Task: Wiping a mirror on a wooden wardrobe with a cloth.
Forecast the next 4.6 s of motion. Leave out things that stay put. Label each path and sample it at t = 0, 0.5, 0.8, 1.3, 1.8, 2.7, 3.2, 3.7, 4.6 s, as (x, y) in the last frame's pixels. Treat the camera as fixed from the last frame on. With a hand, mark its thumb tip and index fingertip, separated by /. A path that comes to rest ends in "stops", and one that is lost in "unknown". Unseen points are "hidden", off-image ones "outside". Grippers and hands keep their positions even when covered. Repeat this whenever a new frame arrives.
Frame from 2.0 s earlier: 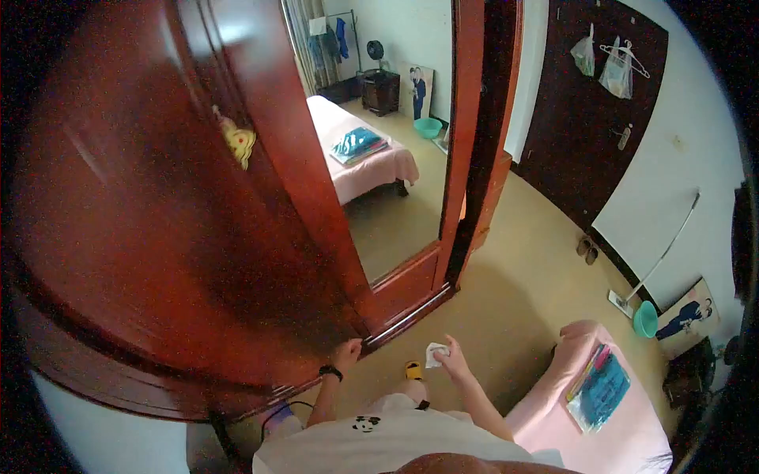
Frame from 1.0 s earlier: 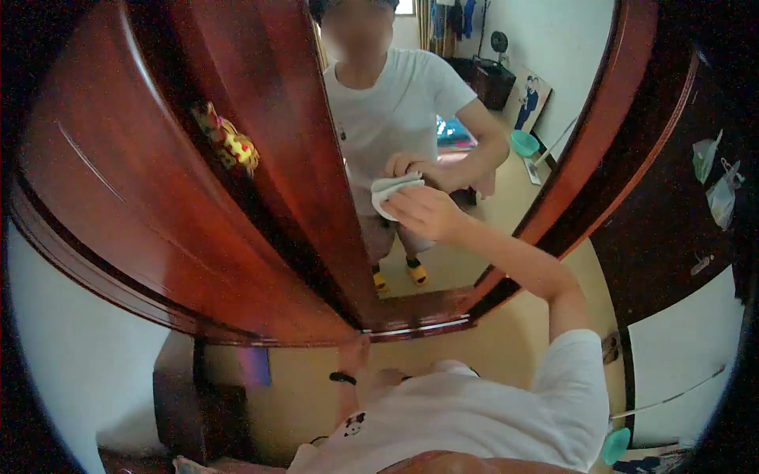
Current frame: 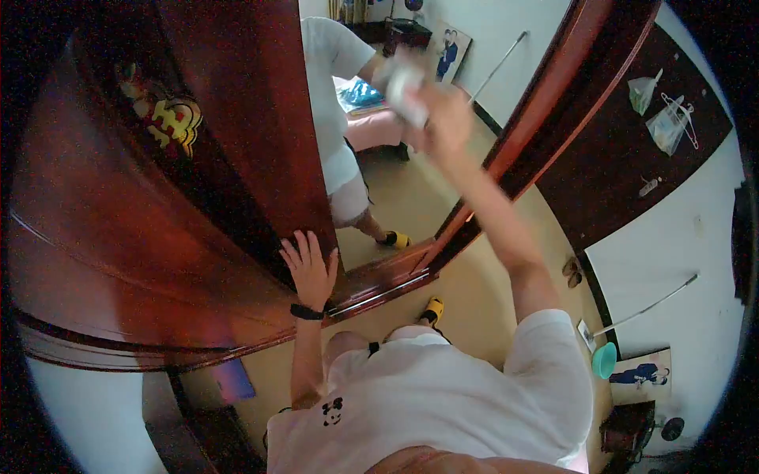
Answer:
white cloth: (408, 95) (374, 135) (488, 32) (496, 69) (431, 107) (393, 40) hidden hidden (347, 56)
left hand: (331, 249)/(311, 231) (333, 229)/(300, 217) (327, 234)/(298, 224) (333, 234)/(300, 219) (326, 246)/(283, 236) (320, 245)/(267, 238) (317, 250)/(269, 239) (321, 254)/(277, 241) (327, 248)/(286, 232)
right hand: (401, 116)/(403, 100) (387, 138)/(387, 130) (460, 55)/(458, 41) (481, 82)/(490, 74) (452, 106)/(461, 94) (430, 47)/(431, 30) outside outside (373, 49)/(378, 33)

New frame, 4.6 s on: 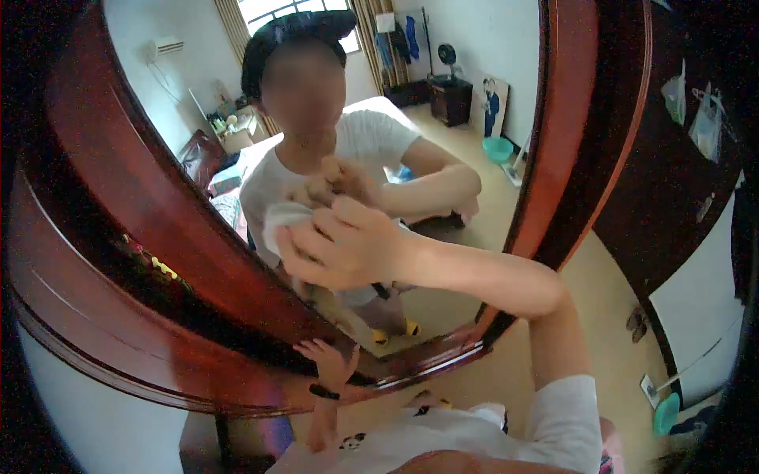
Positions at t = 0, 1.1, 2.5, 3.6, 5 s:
white cloth: (288, 229) (342, 312) (409, 373) (423, 385) (462, 311)
left hand: (358, 350)/(316, 337) (359, 346)/(326, 338) (402, 373)/(402, 372) (410, 386)/(394, 365) unknown
right hand: (319, 207)/(317, 186) (343, 313)/(331, 309) (427, 379)/(427, 358) (437, 372)/(428, 355) (432, 315)/(456, 302)

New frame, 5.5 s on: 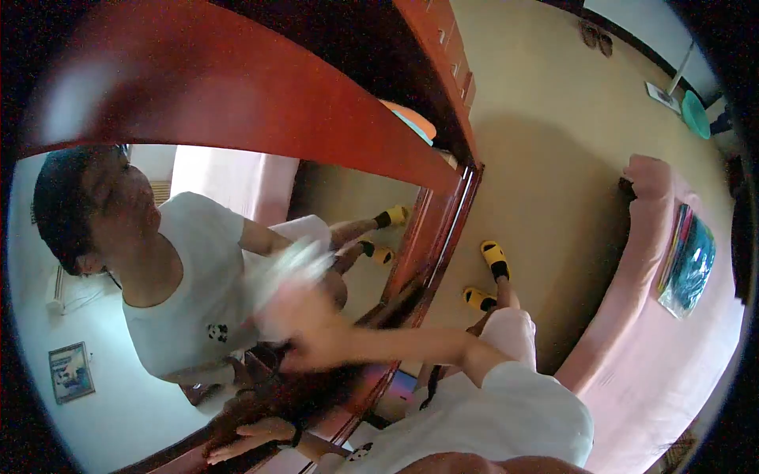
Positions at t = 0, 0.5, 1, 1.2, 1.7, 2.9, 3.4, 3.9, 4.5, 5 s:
white cloth: (291, 275) (410, 241) (207, 332) (389, 189) (146, 257) (197, 260) (100, 320) (164, 296) hidden (340, 311)
right hand: (296, 347)/(284, 298) (400, 236)/(403, 230) (244, 393)/(201, 352) (356, 216)/(379, 187) (188, 331)/(141, 262) (224, 347)/(191, 279) (160, 379)/(107, 304) (223, 344)/(173, 304) unknown

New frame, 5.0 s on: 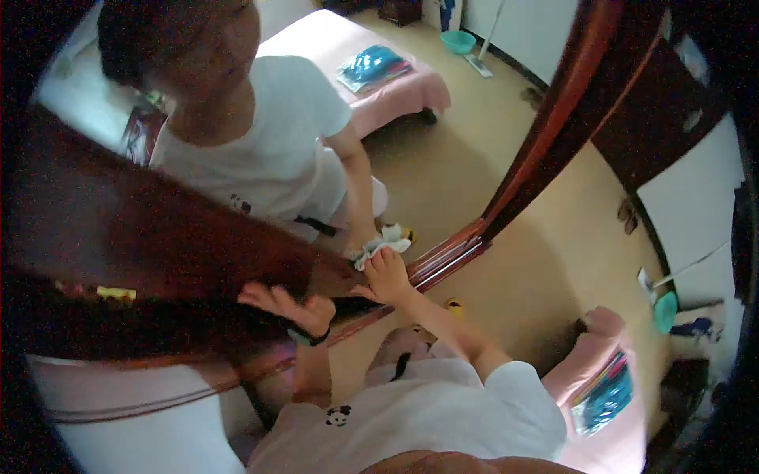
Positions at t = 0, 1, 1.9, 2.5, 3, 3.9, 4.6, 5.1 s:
white cloth: (382, 250) (423, 255) (385, 262) (452, 223) (447, 225) (443, 233) (461, 205) (388, 235)
left hand: (312, 300)/(266, 290) (278, 281)/(215, 271) unknown
right hand: (350, 291)/(361, 259) (425, 266)/(423, 257) (467, 325)/(457, 320) (441, 223)/(459, 221) (433, 226)/(461, 222) (435, 242)/(448, 237) (458, 211)/(465, 209) (399, 236)/(400, 241)

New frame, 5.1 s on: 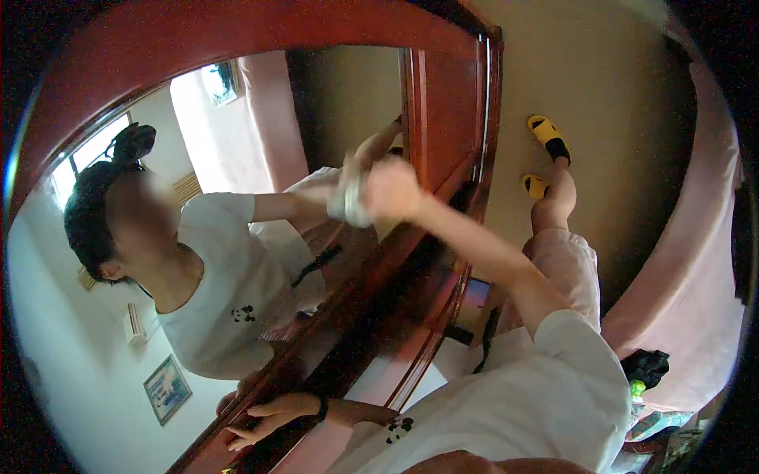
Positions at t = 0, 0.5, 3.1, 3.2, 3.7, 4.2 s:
white cloth: (358, 198) (360, 182) (346, 210) (346, 63) (390, 168) (297, 225)
right hand: (370, 184)/(379, 185) (381, 167)/(384, 168) (360, 196)/(350, 194) (353, 75)/(351, 67) (390, 184)/(396, 170) (300, 229)/(288, 194)

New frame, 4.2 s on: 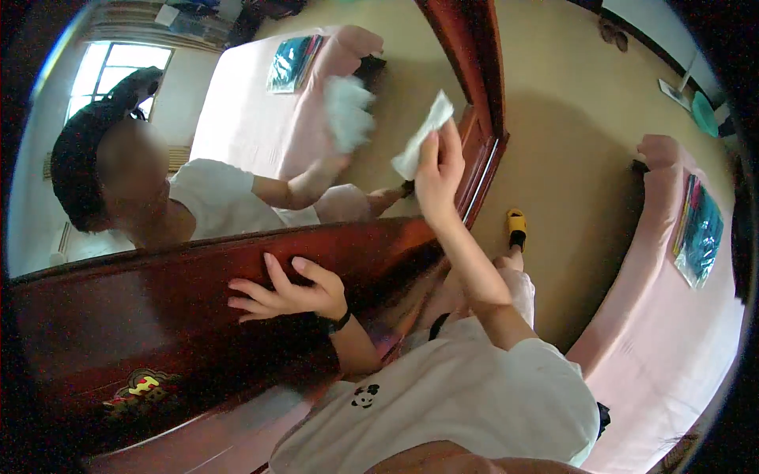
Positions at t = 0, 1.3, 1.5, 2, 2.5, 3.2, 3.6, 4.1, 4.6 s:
white cloth: (423, 134) (261, 142) outside (219, 66) (388, 150) (436, 152) (428, 149) (448, 125) (434, 142)
left hand: (291, 260)/(267, 248) (343, 232)/(334, 211) (333, 232)/(323, 214) (336, 249)/(325, 235) (324, 252)/(320, 240) (413, 164)/(405, 160) (395, 162)/(383, 151) (427, 151)/(418, 126) (398, 173)/(408, 137)
right hand: (428, 135)/(430, 116) (282, 178)/(266, 133) outside (266, 94)/(220, 95) (405, 150)/(381, 131) (452, 159)/(449, 129) (470, 113)/(466, 109) (463, 135)/(443, 134) (483, 118)/(479, 105)

